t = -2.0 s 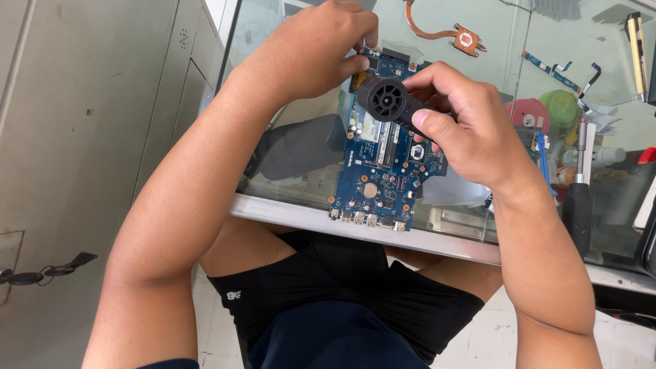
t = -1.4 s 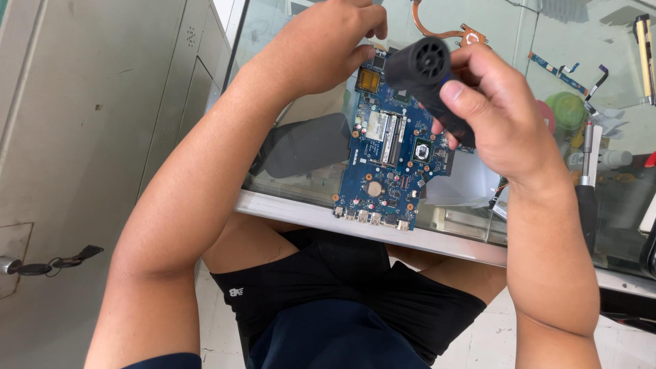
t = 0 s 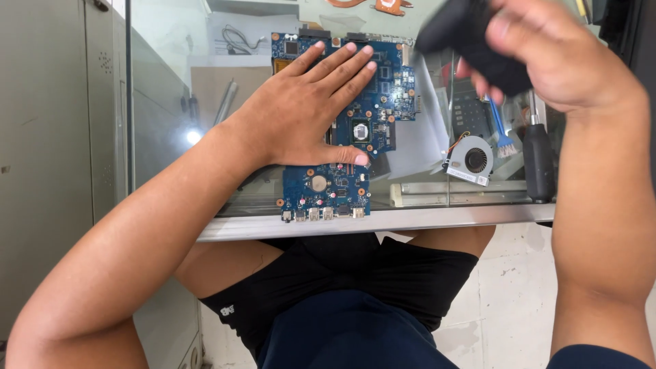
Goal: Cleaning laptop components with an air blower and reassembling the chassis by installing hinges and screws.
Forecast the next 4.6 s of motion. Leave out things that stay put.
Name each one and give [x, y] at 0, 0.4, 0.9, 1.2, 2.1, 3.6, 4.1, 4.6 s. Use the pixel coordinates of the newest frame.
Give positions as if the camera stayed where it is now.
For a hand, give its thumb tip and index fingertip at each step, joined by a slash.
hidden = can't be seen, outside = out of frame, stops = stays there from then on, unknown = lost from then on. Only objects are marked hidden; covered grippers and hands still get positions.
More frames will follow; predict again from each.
black handheld air blower: [476, 43] [485, 51] [467, 50] [445, 80] [414, 173] [345, 270] [346, 263] [381, 254]
left hand: [367, 163]/[373, 64] [375, 170]/[386, 78] [375, 168]/[383, 81] [374, 160]/[378, 80] unknown
right hand: [488, 32]/[463, 29] [492, 54]/[476, 54] [477, 53]/[454, 56] [462, 74]/[445, 75] [431, 192]/[411, 177] [340, 301]/[371, 264] [339, 295]/[370, 263] [382, 283]/[399, 244]

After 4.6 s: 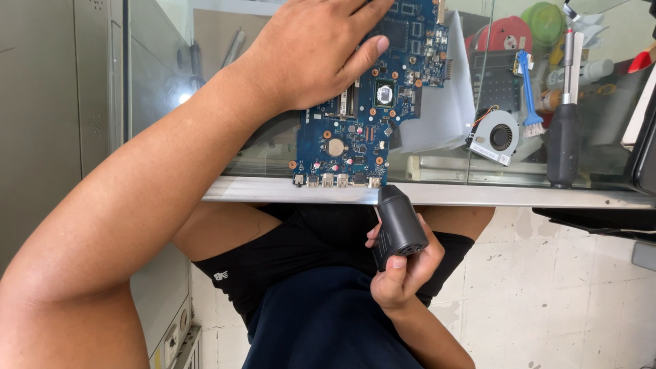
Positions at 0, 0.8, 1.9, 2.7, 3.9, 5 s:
black handheld air blower: [398, 228] [473, 153] outside [485, 8] [489, 69] [529, 50]
blue laptop motherboard: hidden [359, 89] [359, 87] [360, 88] [371, 81] [370, 81]
right hand: [397, 257]/[416, 218] [493, 171]/[490, 139] outside outside [514, 68]/[490, 50] [556, 49]/[527, 37]

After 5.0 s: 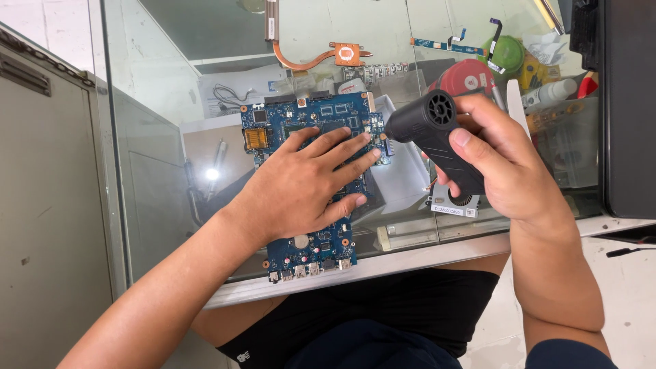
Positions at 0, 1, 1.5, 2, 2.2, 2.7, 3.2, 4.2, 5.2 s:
black handheld air blower: [437, 136] [443, 141] [441, 145] [439, 144] [436, 145] [429, 147] [425, 150] [405, 166] [311, 150]
blue laptop motherboard: [311, 184] [313, 179] [312, 180] [310, 184] [309, 185] [308, 183] [306, 186] [304, 183] [297, 187]
left hand: [364, 198]/[377, 153] [350, 182]/[367, 148] [346, 185]/[359, 160] [346, 197]/[355, 170] [343, 199]/[353, 171] [321, 168]/[347, 144] [327, 180]/[350, 153] [310, 169]/[335, 122] [254, 160]/[246, 142]
right hand: [454, 136]/[435, 122] [466, 141]/[443, 127] [464, 148]/[441, 131] [462, 146]/[439, 130] [459, 146]/[435, 130] [450, 149]/[430, 132] [446, 150]/[428, 132] [427, 167]/[413, 144] [321, 150]/[314, 129]

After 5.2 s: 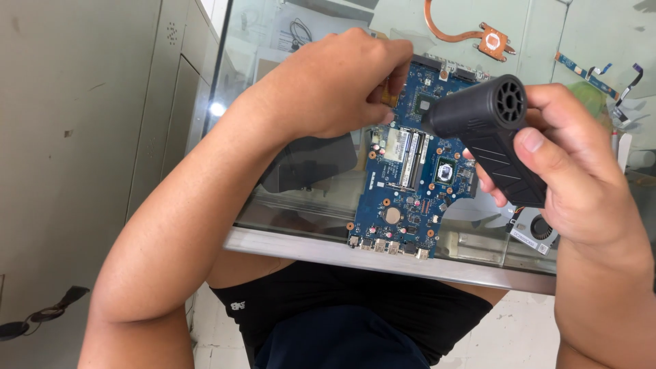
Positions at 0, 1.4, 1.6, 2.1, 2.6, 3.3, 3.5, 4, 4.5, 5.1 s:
black handheld air blower: [489, 131] [462, 132] [478, 139] [540, 137] [483, 154] [525, 212] [528, 190] [449, 223] [441, 245] [509, 176]
left hand: [380, 116]/[386, 94] [393, 74]/[405, 54] [422, 110]/[454, 45] [452, 174]/[475, 104] [448, 172]/[469, 110] [433, 129]/[458, 79] [432, 127]/[456, 81] [422, 135]/[461, 89] [433, 148]/[460, 99] [438, 150]/[465, 102]
right hand: [522, 136]/[493, 110] [485, 133]/[463, 122] [507, 120]/[487, 112] [570, 120]/[544, 114] [512, 135]/[485, 121] [573, 196]/[518, 170] [571, 175]/[536, 157] [486, 213]/[448, 187] [475, 242]/[425, 212] [539, 199]/[498, 165]

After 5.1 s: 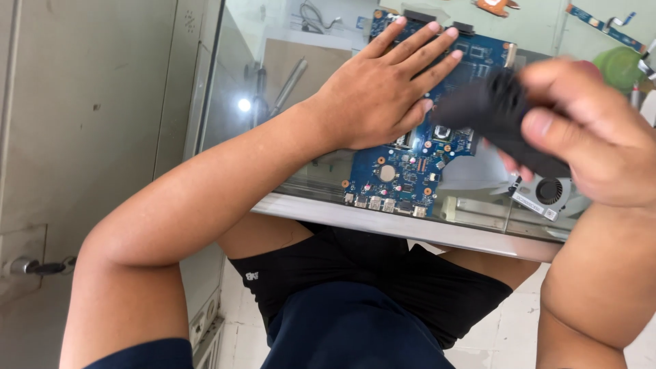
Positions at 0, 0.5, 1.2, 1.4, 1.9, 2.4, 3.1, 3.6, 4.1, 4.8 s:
black handheld air blower: [500, 119] [563, 72] [602, 74] [581, 100] [562, 39] [451, 17] [605, 60] [597, 67] [551, 58] [489, 92]
left hand: [434, 105]/[460, 54] [433, 113]/[462, 59] [440, 94]/[460, 29] outside/[396, 2] outside [374, 3]/outside [384, 9]/outside [384, 14]/[394, 1] [384, 16]/[395, 1] [424, 23]/[447, 63]
right hand: [529, 137]/[491, 111] [581, 88]/[553, 64] [614, 79]/[595, 52] [610, 102]/[576, 72] [588, 15]/outside outside [629, 57]/[619, 32] [622, 72]/[599, 47] [570, 69]/[546, 38] [537, 60]/[495, 21]

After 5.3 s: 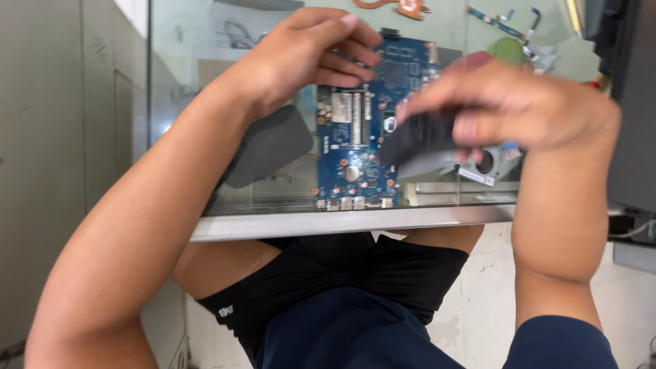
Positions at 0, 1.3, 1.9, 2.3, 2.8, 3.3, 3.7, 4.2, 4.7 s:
black handheld air blower: [428, 135] [536, 53] [473, 69] [465, 72] [464, 74] [469, 74] [462, 84] [468, 84] [473, 78]
silver laptop cooling fan: [484, 164] [430, 33] [410, 29] [410, 29] [409, 28] [403, 22] [399, 24] [403, 23] [404, 31]
left hand: [352, 19]/[375, 43] [432, 50]/outside [396, 8]/outside [397, 8]/outside [396, 8]/outside [377, 2]/outside [373, 9]/outside [377, 9]/outside [377, 20]/[405, 8]
right hand: [460, 105]/[421, 80] [583, 62]/[550, 29] [495, 82]/[488, 42] [487, 86]/[478, 52] [484, 87]/[477, 53] [492, 92]/[484, 56] [480, 110]/[481, 63] [483, 108]/[486, 65] [487, 105]/[490, 73]

